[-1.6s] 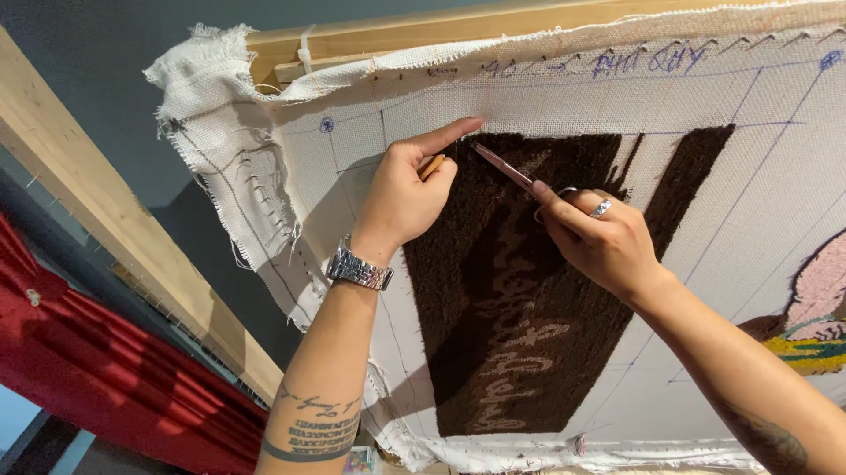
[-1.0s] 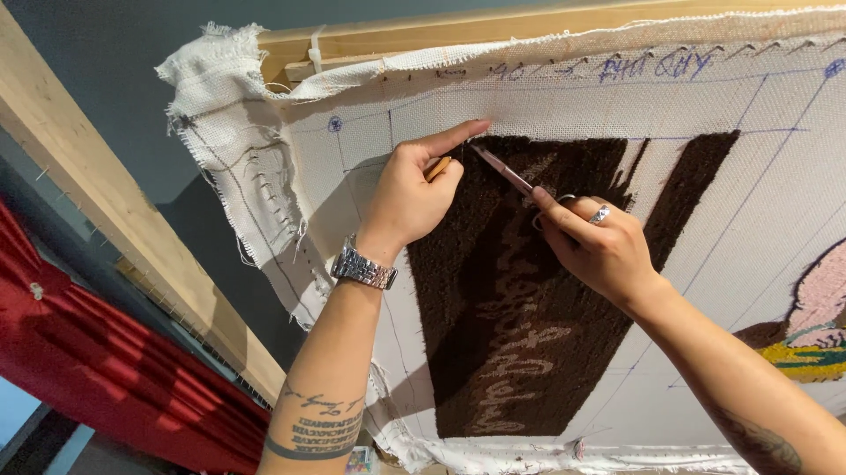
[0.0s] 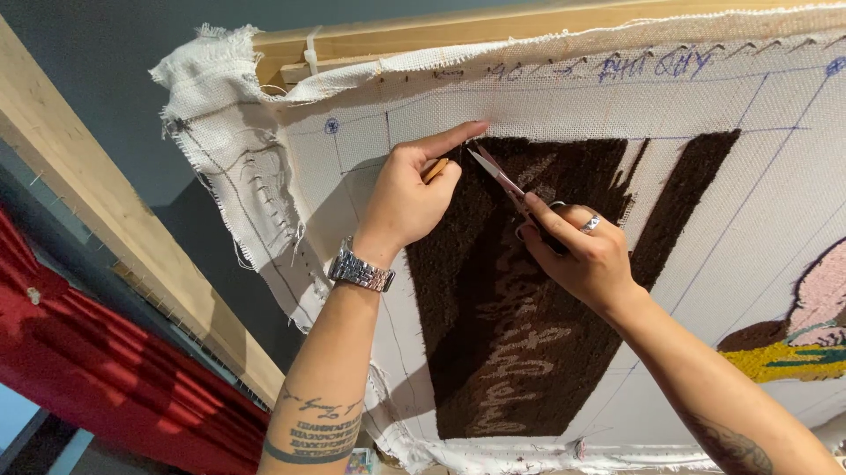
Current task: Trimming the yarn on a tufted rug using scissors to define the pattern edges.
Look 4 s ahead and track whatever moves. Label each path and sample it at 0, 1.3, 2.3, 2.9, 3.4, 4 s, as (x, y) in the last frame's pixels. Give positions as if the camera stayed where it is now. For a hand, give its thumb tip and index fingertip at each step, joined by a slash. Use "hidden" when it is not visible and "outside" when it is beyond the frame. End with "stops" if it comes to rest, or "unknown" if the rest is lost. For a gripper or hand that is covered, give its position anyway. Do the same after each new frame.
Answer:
metal scissors: (512, 189) (562, 208) (575, 196) (559, 205) (537, 224) (534, 212)
small orange-handled tool: (435, 169) (412, 182) (488, 188) (496, 245) (460, 255) (441, 220)
left hand: (448, 173)/(490, 124) (444, 145)/(447, 176) (513, 173)/(523, 136) (517, 225)/(511, 217) (492, 230)/(478, 216) (476, 209)/(465, 144)
right hand: (536, 227)/(528, 203) (576, 240)/(575, 219) (582, 238)/(594, 207) (579, 242)/(582, 220) (563, 252)/(558, 231) (563, 243)/(550, 225)

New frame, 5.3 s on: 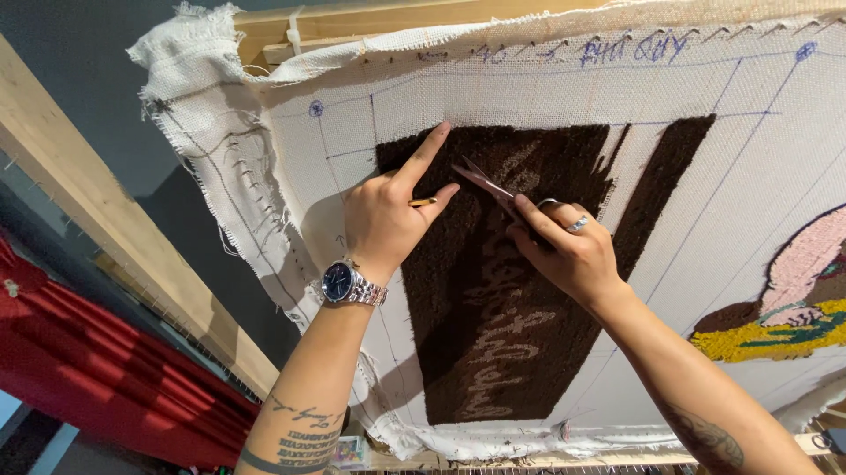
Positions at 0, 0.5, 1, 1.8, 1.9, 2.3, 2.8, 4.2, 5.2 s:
metal scissors: (501, 194) (500, 193) (487, 187) (493, 184) (492, 183) (494, 191) (499, 197) (527, 186) (551, 186)
small orange-handled tool: (423, 202) (422, 200) (420, 199) (420, 198) (419, 198) (420, 198) (417, 201) (472, 202) (453, 205)
left hand: (456, 191)/(445, 127) (456, 192)/(443, 127) (455, 190)/(442, 127) (454, 189)/(442, 128) (454, 188)/(441, 128) (454, 188)/(443, 127) (452, 188)/(444, 138) (526, 174)/(512, 177) (476, 156)/(473, 152)
right hand: (523, 226)/(516, 202) (525, 224)/(514, 203) (512, 215)/(500, 196) (516, 212)/(506, 193) (517, 212)/(503, 193) (519, 222)/(510, 196) (528, 224)/(515, 207) (555, 215)/(547, 200) (577, 217)/(576, 196)

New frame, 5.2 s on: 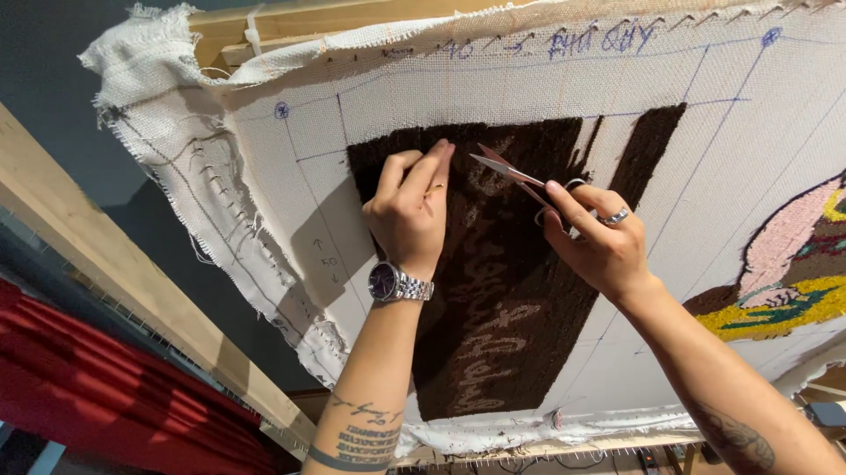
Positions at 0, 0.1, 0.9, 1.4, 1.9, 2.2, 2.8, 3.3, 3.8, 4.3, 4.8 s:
metal scissors: (526, 179) (522, 180) (489, 172) (498, 178) (495, 170) (495, 170) (489, 168) (501, 171) (497, 207) (477, 203) (492, 204)
small orange-handled tool: (427, 203) (425, 194) (398, 209) (403, 207) (390, 199) (392, 198) (393, 200) (408, 198) (347, 233) (376, 248) (398, 236)
left hand: (448, 152)/(443, 149) (435, 154)/(431, 149) (418, 167)/(403, 154) (427, 163)/(412, 147) (395, 152)/(400, 150) (402, 151)/(401, 151) (410, 157)/(405, 154) (433, 154)/(422, 137) (356, 186)/(356, 183) (399, 205)/(390, 197) (428, 189)/(417, 174)
right hand: (553, 209)/(550, 189) (549, 209)/(546, 188) (522, 199)/(508, 180) (529, 207)/(521, 182) (530, 197)/(517, 180) (538, 193)/(519, 179) (524, 193)/(509, 175) (531, 203)/(523, 175) (527, 231)/(519, 215) (509, 227)/(496, 207) (520, 232)/(515, 207)

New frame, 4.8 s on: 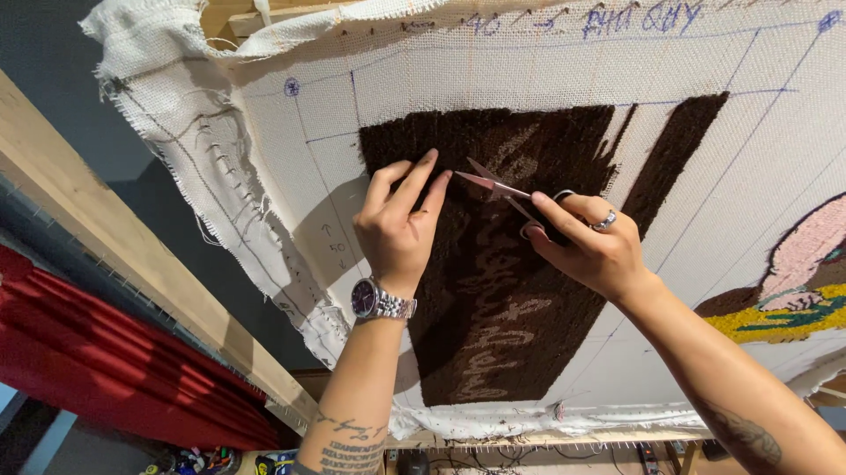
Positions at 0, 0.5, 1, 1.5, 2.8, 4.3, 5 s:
metal scissors: (510, 193) (508, 198) (485, 199) (500, 193) (533, 188) (564, 193) (559, 184)
small orange-handled tool: (411, 224) (395, 224) (389, 240) (419, 210) (457, 211) (481, 208) (493, 193)
left hand: (444, 175)/(433, 159) (412, 176)/(409, 185) (413, 186)/(400, 176) (421, 171)/(421, 164) (476, 175)/(477, 155) (503, 171)/(501, 155) (513, 167)/(517, 140)
right hand: (539, 224)/(536, 197) (539, 226)/(531, 207) (523, 218)/(504, 204) (529, 219)/(523, 201) (567, 217)/(558, 203) (587, 227)/(586, 206) (589, 212)/(582, 198)

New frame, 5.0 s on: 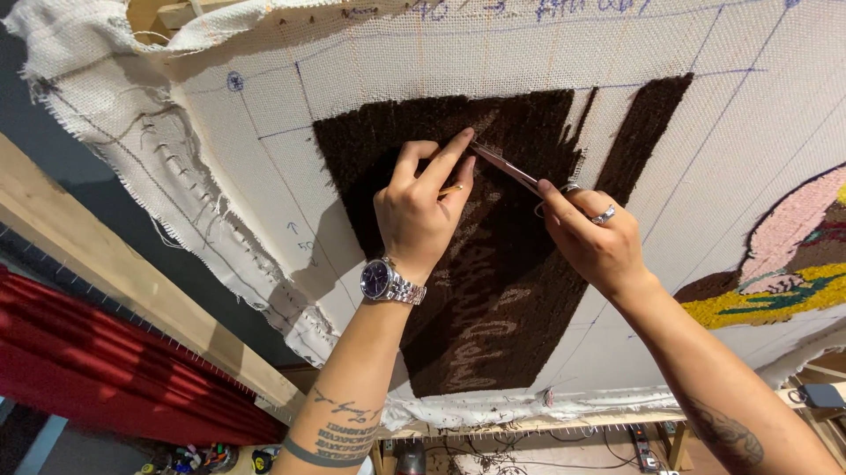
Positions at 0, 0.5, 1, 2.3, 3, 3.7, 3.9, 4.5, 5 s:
metal scissors: (522, 177) (553, 196) (491, 242) (526, 189) (533, 180) (531, 180) (526, 181) (530, 181) (535, 177)
small orange-handled tool: (448, 190) (447, 216) (462, 253) (437, 169) stops
left hand: (468, 162)/(468, 134) (487, 187)/(479, 171) (498, 238)/(503, 249) (462, 148)/(472, 119) stops
right hand: (554, 205)/(545, 191) (562, 229)/(563, 205) (521, 236)/(516, 217) (482, 157)/(478, 147) (492, 156)/(488, 146) (489, 155)/(485, 146) (485, 154)/(483, 146) (487, 153)/(487, 149) (496, 152)/(494, 147)

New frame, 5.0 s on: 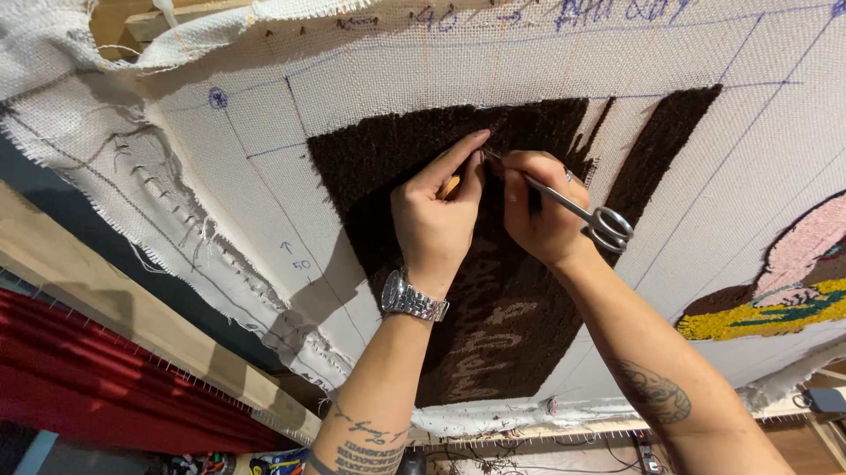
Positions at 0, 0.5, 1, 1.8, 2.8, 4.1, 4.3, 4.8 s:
metal scissors: (556, 197) (541, 195) (547, 200) (547, 201) (539, 201) (553, 201) (541, 200) (551, 202)
right hand: (512, 169)/(510, 162) (490, 158)/(491, 150) (498, 166)/(496, 160) (494, 167)/(494, 162) (492, 162)/(492, 157) (500, 166)/(496, 161) (492, 161)/(488, 161) (505, 170)/(501, 164)

